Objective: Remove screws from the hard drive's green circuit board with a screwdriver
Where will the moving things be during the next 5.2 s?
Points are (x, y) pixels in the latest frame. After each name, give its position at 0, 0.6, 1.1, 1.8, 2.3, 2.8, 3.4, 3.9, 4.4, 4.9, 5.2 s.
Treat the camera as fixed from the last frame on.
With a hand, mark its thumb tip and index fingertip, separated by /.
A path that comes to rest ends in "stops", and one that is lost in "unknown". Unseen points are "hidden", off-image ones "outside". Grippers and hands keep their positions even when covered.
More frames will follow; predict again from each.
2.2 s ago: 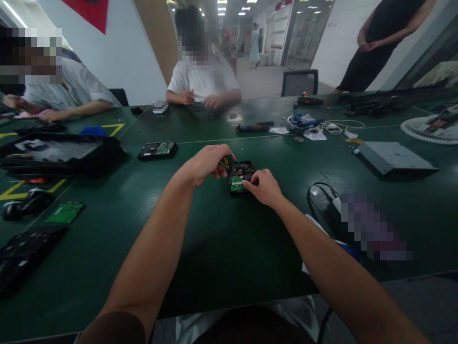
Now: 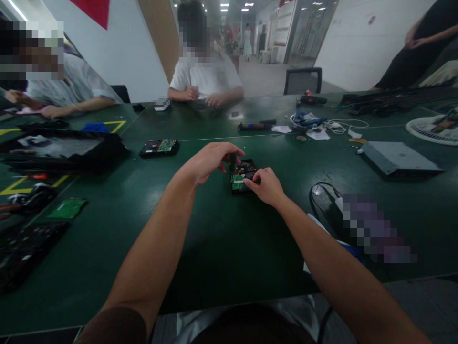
black and yellow screwdriver: (233, 161) (232, 159) (234, 161) (236, 157) (227, 151) (233, 153) (228, 152) (233, 152) stops
left hand: (237, 150)/(244, 156) (236, 145)/(242, 148) (239, 138)/(236, 149) (235, 137)/(240, 143) (236, 139)/(231, 144) (233, 141)/(238, 143) (235, 149)/(235, 144) (242, 153)/(238, 142) (234, 150)/(243, 142) (241, 152)/(237, 142) (235, 149)/(241, 141)

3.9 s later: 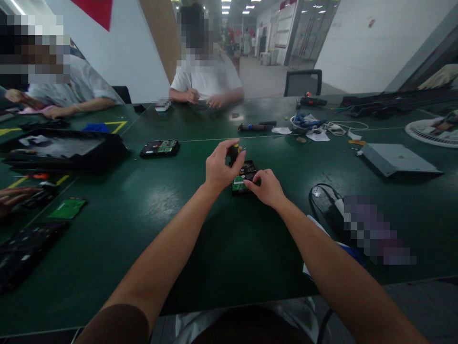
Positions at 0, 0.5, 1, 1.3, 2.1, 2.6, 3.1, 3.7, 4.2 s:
left hand: (242, 154)/(239, 142) (235, 151)/(243, 143) (242, 153)/(238, 143) (235, 150)/(241, 142) (234, 149)/(240, 141) (237, 148)/(235, 144) (239, 150)/(232, 146) (236, 149)/(238, 142) (234, 147)/(239, 141)

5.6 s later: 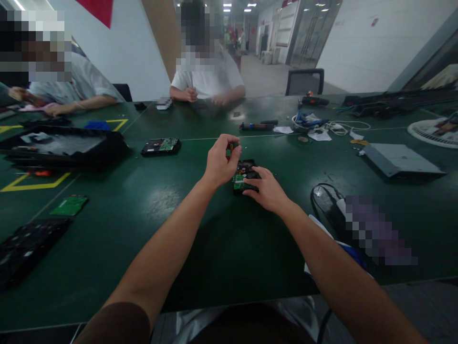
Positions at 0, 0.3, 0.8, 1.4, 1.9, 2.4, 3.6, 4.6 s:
right hand: (245, 191)/(243, 181) (247, 188)/(244, 178) (247, 186)/(246, 175) (247, 186)/(246, 174) (247, 187)/(247, 174) (247, 182)/(247, 175) (255, 177)/(249, 174) (279, 174)/(278, 174)

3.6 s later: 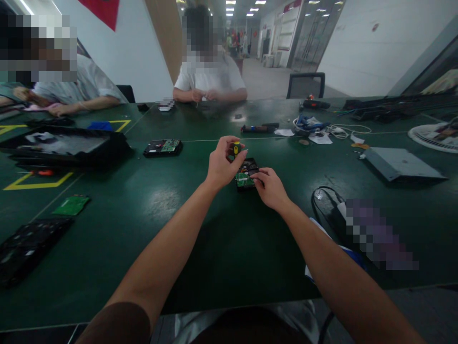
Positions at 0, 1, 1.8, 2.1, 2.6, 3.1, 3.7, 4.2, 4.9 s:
black and yellow screwdriver: (235, 150) (232, 149) (234, 150) (235, 150) (234, 152) (221, 150) (222, 188) (220, 157) (227, 145)
left hand: (245, 153)/(240, 141) (241, 148)/(236, 139) (243, 151)/(239, 141) (243, 151)/(239, 141) (243, 151)/(240, 141) (227, 150)/(227, 143) (233, 170)/(233, 168) (229, 147)/(227, 145) (236, 144)/(233, 139)
right hand: (257, 180)/(251, 177) (280, 176)/(279, 177) (250, 181)/(248, 181) (249, 181)/(247, 182) (260, 176)/(257, 174) (260, 176)/(259, 173) (254, 179)/(256, 174) (252, 176)/(259, 174) (251, 177)/(258, 173)

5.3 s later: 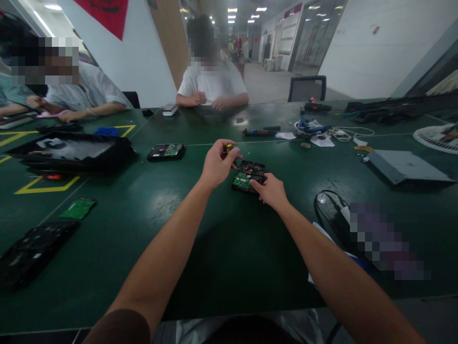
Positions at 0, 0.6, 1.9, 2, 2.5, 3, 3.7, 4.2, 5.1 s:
black and yellow screwdriver: (228, 150) (237, 153) (239, 160) stops
left hand: (238, 149)/(235, 145) (248, 155)/(243, 148) (243, 150)/(244, 149) (241, 150)/(245, 148) (245, 150)/(247, 149) (243, 148)/(246, 148) (239, 154)/(245, 154) (241, 150)/(246, 156) (241, 150)/(246, 155)
right hand: (252, 180)/(260, 176) (252, 181)/(259, 178) (251, 181)/(246, 179) (249, 186)/(247, 179) (251, 194)/(247, 178) stops

